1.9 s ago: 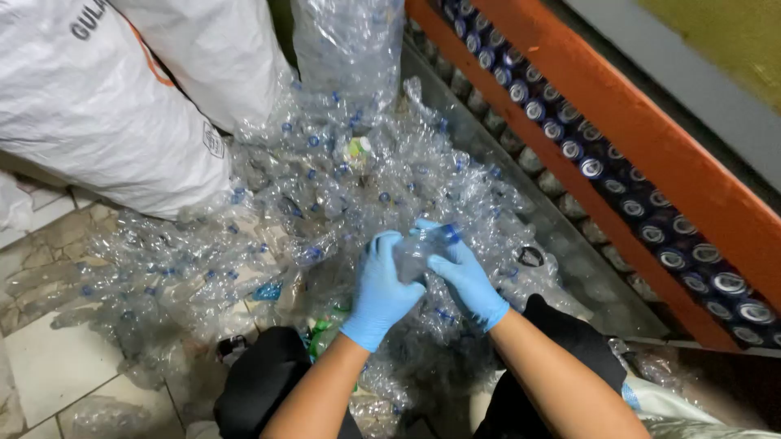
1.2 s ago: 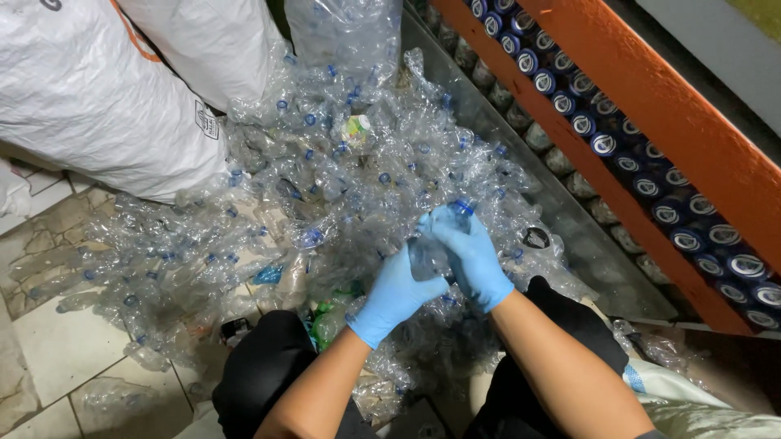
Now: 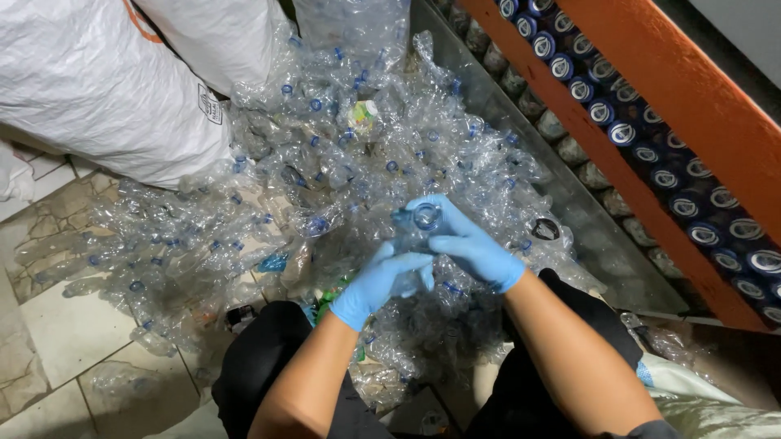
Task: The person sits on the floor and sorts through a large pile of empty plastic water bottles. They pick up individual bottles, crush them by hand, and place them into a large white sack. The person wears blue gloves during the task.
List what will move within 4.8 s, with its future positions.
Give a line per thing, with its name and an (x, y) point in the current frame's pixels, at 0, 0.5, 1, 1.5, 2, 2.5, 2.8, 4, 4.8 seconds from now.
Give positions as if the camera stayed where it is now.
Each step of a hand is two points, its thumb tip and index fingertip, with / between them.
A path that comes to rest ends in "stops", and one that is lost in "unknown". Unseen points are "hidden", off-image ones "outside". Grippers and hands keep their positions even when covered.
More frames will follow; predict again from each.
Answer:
small clear plastic bottle: (414, 244) (420, 236) (417, 224) (656, 307) outside hidden hidden hidden hidden
left hand: (432, 256)/(422, 244) (442, 256)/(434, 236) (422, 246)/(422, 234) (435, 260)/(437, 246) (413, 293)/(415, 281) (408, 300)/(405, 284) (404, 281)/(399, 261) (407, 276)/(401, 259) (423, 273)/(401, 198)
right hand: (426, 240)/(412, 207) (418, 232)/(415, 218) (411, 220)/(416, 211) (632, 303)/(659, 288) outside (752, 411)/outside (446, 282)/(461, 253) (457, 297)/(456, 295) (451, 227)/(459, 180)

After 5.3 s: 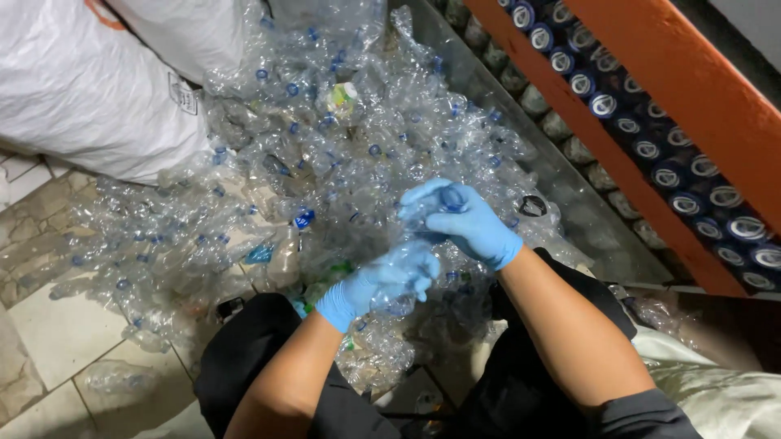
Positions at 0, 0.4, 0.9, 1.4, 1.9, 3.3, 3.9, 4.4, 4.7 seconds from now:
small clear plastic bottle: (415, 248) (404, 227) (409, 273) (406, 226) (422, 280) (430, 281) (409, 247) (416, 237) (408, 232)
left hand: (407, 279)/(434, 250) (411, 253)/(401, 253) (422, 290)/(445, 307) (426, 258)/(417, 232) (426, 288)/(449, 296) (454, 312)/(444, 315) (444, 275)/(436, 251) (436, 266)/(429, 238) (446, 268)/(441, 242)
right hand: (422, 222)/(409, 197) (397, 207)/(397, 189) (418, 251)/(398, 242) (393, 193)/(399, 192) (441, 225)/(390, 213) (421, 218)/(420, 241) (392, 206)/(397, 230) (416, 185)/(415, 214) (401, 195)/(404, 218)

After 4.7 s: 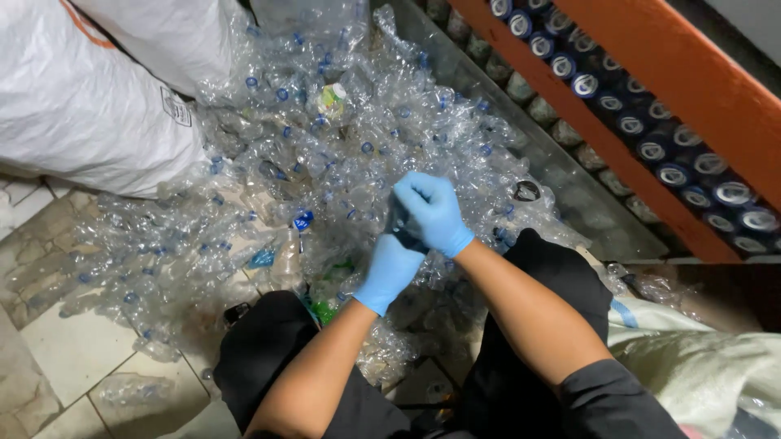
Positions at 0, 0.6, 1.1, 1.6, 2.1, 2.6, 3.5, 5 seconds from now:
small clear plastic bottle: (405, 222) outside outside outside hidden hidden hidden hidden
small clear plastic bottle: hidden hidden hidden hidden hidden hidden (394, 219) (435, 250)
left hand: (444, 254)/(438, 230) (412, 268)/(394, 284) (371, 284)/(367, 292) (374, 272)/(357, 281) (372, 243)/(369, 236) (357, 227)/(353, 223) (383, 268)/(401, 208) (451, 275)/(472, 298)
right hand: (395, 185)/(399, 207) outside outside outside (447, 252)/(447, 241) (401, 268)/(408, 251) (421, 196)/(406, 146) (440, 182)/(413, 237)

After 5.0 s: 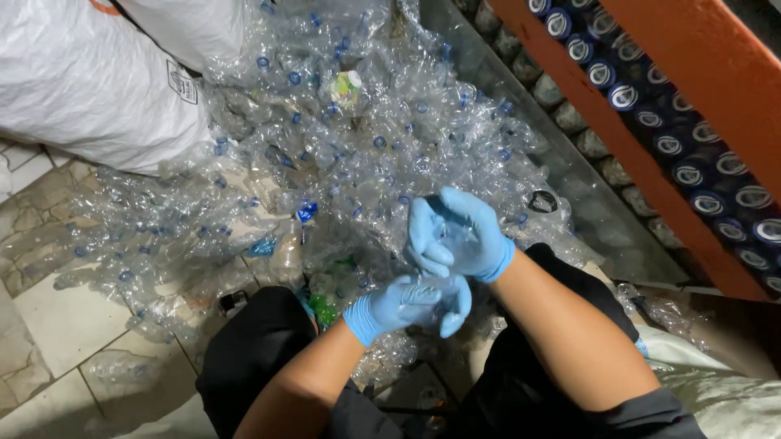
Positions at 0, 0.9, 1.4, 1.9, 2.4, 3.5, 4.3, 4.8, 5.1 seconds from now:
small clear plastic bottle: (437, 259) (428, 274) (418, 284) (407, 247) (422, 241) (427, 252) (429, 285) (435, 265) (424, 246)
left hand: (452, 287)/(472, 312) (456, 313)/(456, 326) (439, 335)/(448, 337) (434, 269)/(436, 270) (428, 260)/(443, 229) (388, 257)/(424, 272) (428, 262)/(436, 287) (411, 266)/(423, 297) (430, 264)/(440, 249)
right hand: (449, 186)/(415, 243) (431, 237)/(382, 259) (411, 283)/(389, 264) (387, 241)/(379, 226) (430, 184)/(409, 180) (453, 238)/(408, 198) (446, 266)/(424, 281) (483, 232)/(413, 237) (436, 230)/(418, 208)

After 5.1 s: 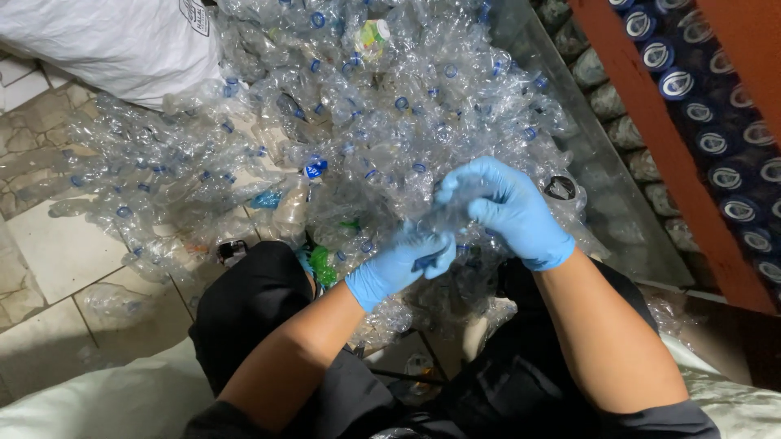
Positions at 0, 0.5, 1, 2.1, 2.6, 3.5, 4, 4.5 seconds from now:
small clear plastic bottle: (444, 219) (430, 180) (575, 244) outside hidden hidden hidden hidden
large clear plastic bottle: hidden hidden hidden hidden hidden (434, 180) (438, 219) (442, 239)
left hand: (452, 239)/(463, 225) (454, 200)/(433, 181) (435, 210)/(440, 203) (399, 268)/(392, 243) (379, 226)/(367, 197) (409, 241)/(405, 147) (430, 257)/(441, 195) (426, 270)/(440, 217)
right hand: (468, 205)/(447, 179) (450, 159)/(442, 146) (633, 256)/(635, 240) outside (522, 236)/(531, 217) (491, 157)/(478, 147) (478, 198)/(481, 145) (465, 197)/(467, 167)

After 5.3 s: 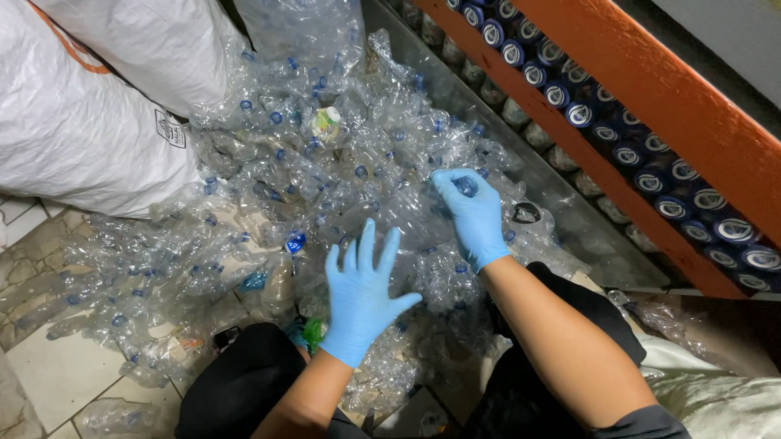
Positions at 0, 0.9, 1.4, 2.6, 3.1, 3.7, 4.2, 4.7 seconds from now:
large clear plastic bottle: (412, 222) (433, 303) (404, 290) (404, 277) (414, 257) (364, 289) (341, 222) (346, 220)
left hand: (419, 296)/(396, 230) (415, 338)/(433, 266) (388, 365)/(444, 297) (396, 350)/(442, 289) (392, 279)/(408, 267) (352, 240)/(344, 277) (342, 241)/(284, 216) (340, 224)/(306, 205)
right hand: (432, 177)/(439, 174) (423, 223)/(403, 216) (416, 227)/(393, 214) (408, 201)/(389, 184) (440, 158)/(458, 122) (349, 330)/(346, 247) (363, 233)/(372, 222) (357, 225)/(369, 213)

